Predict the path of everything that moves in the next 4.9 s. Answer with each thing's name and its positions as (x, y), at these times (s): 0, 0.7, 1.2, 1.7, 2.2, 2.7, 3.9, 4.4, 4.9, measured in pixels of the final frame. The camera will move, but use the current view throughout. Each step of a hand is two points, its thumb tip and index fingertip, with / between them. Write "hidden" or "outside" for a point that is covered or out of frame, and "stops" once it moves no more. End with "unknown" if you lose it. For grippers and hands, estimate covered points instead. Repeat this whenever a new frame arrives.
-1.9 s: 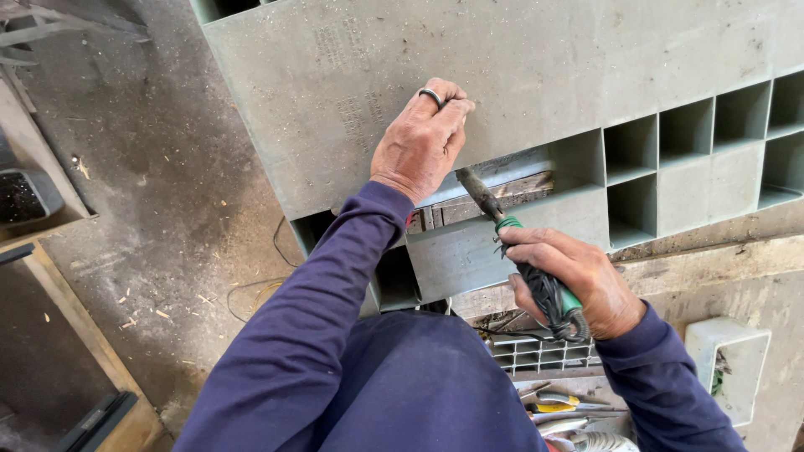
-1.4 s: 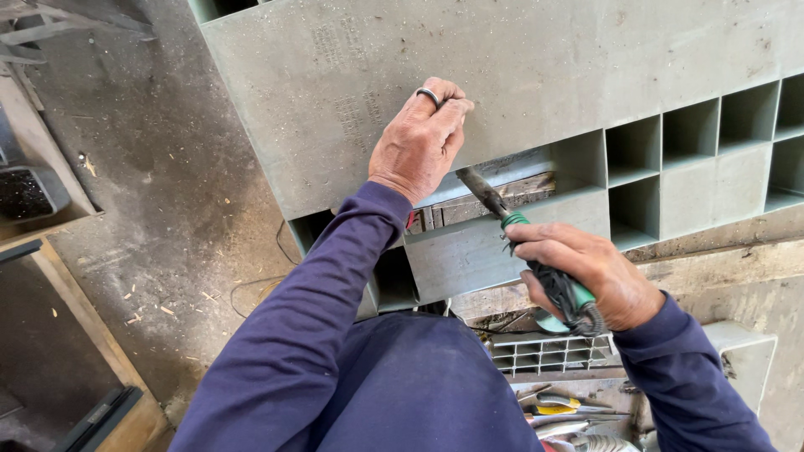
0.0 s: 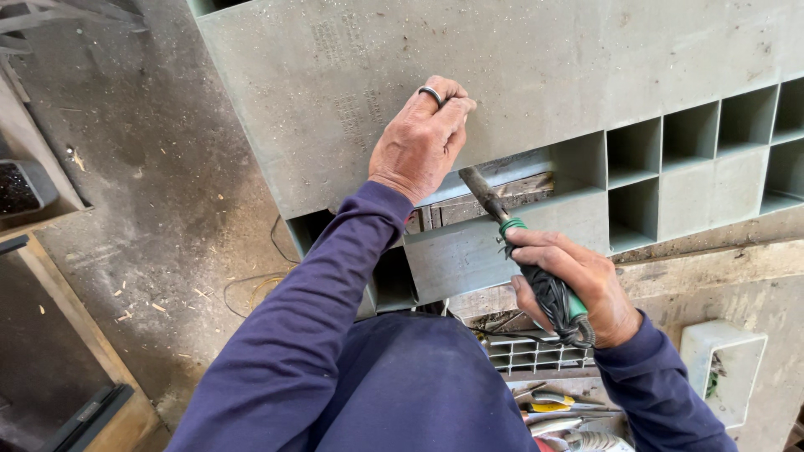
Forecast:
green-handled soldering iron: (521, 244) (515, 239) (506, 245) (505, 235) (519, 243) (515, 245) (449, 251) (412, 240) (401, 230)
left hand: (460, 123)/(469, 108) (460, 124)/(469, 107) (460, 124)/(470, 107) (460, 124)/(470, 107) (460, 121)/(469, 106) (459, 120)/(467, 107) (449, 158)/(473, 140) (511, 154)/(546, 135) (518, 151)/(553, 132)
right hand: (518, 278)/(518, 254) (511, 267)/(515, 243) (502, 284)/(499, 258) (500, 273)/(499, 245) (521, 286)/(517, 259) (513, 282)/(513, 257) (402, 256)/(451, 257) (354, 241)/(414, 240) (358, 233)/(400, 227)

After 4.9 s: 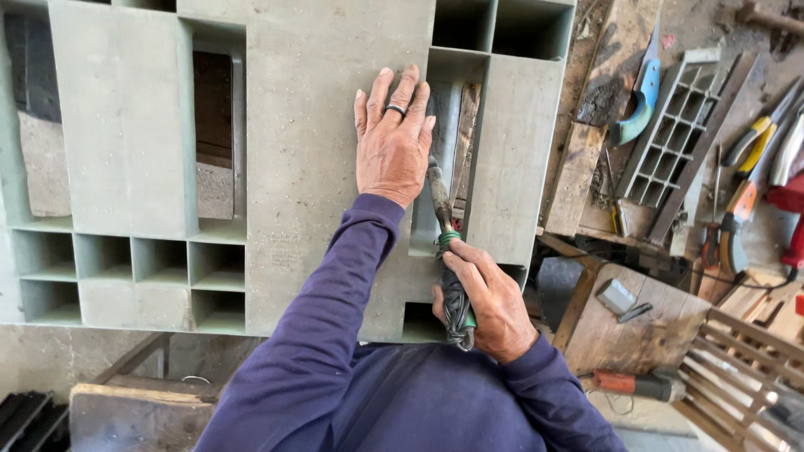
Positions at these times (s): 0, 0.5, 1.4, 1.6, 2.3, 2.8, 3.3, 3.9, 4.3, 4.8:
green-handled soldering iron: (451, 254) (449, 259) (449, 259) (449, 261) (447, 250) (446, 228) (447, 214) (447, 237) (446, 247) (447, 251)
right hand: (438, 289)/(447, 255) (438, 296)/(448, 261) (438, 296)/(446, 261) (440, 303)/(444, 265) (434, 291)/(441, 256) (434, 273)/(438, 235) (434, 252)/(440, 218) (434, 276)/(442, 241) (433, 285)/(442, 251) (435, 292)/(443, 257)

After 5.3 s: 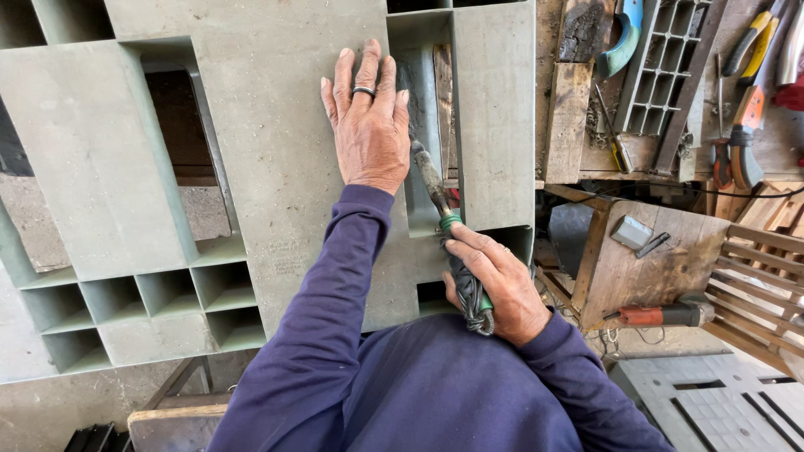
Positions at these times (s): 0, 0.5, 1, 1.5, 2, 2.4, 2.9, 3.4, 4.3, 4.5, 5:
green-handled soldering iron: (454, 235) (449, 229) (446, 225) (450, 213) (454, 232) (462, 230) (448, 223) (455, 222) (452, 227) stops
right hand: (449, 279)/(450, 244) (443, 270)/(446, 235) (440, 272)/(439, 235) (445, 257)/(449, 221) (449, 275)/(452, 240) (458, 273)/(463, 238) (442, 265)/(445, 229) (450, 264)/(452, 229) (447, 270)/(450, 235) (447, 269)/(446, 234) (442, 268)/(441, 233)

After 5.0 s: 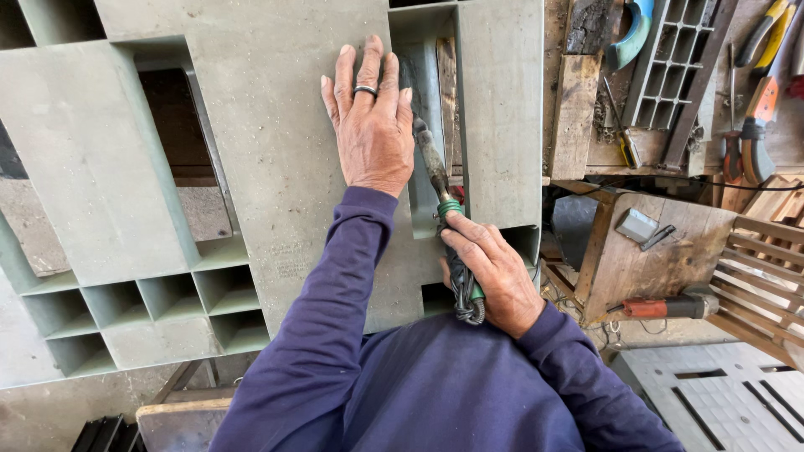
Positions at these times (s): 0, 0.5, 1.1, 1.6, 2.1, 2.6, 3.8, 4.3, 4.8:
green-handled soldering iron: (452, 222) (446, 203) (445, 189) (449, 214) (451, 229) (461, 239) (450, 214) (500, 232) (608, 256)
left hand: (409, 91)/(393, 51) (408, 91)/(392, 51) (407, 92)/(393, 55) (407, 91)/(393, 51) (407, 83)/(393, 45) (406, 76)/(392, 40) (386, 82)/(380, 53) (380, 72)/(378, 35) (451, 176)/(448, 162)
right hand: (446, 268)/(445, 233) (442, 252)/(437, 215) (438, 233)/(441, 196) (445, 257)/(448, 222) (447, 271)/(450, 237) (461, 284)/(460, 249) (450, 259)/(442, 230) (492, 273)/(509, 243) (590, 294)/(623, 276)

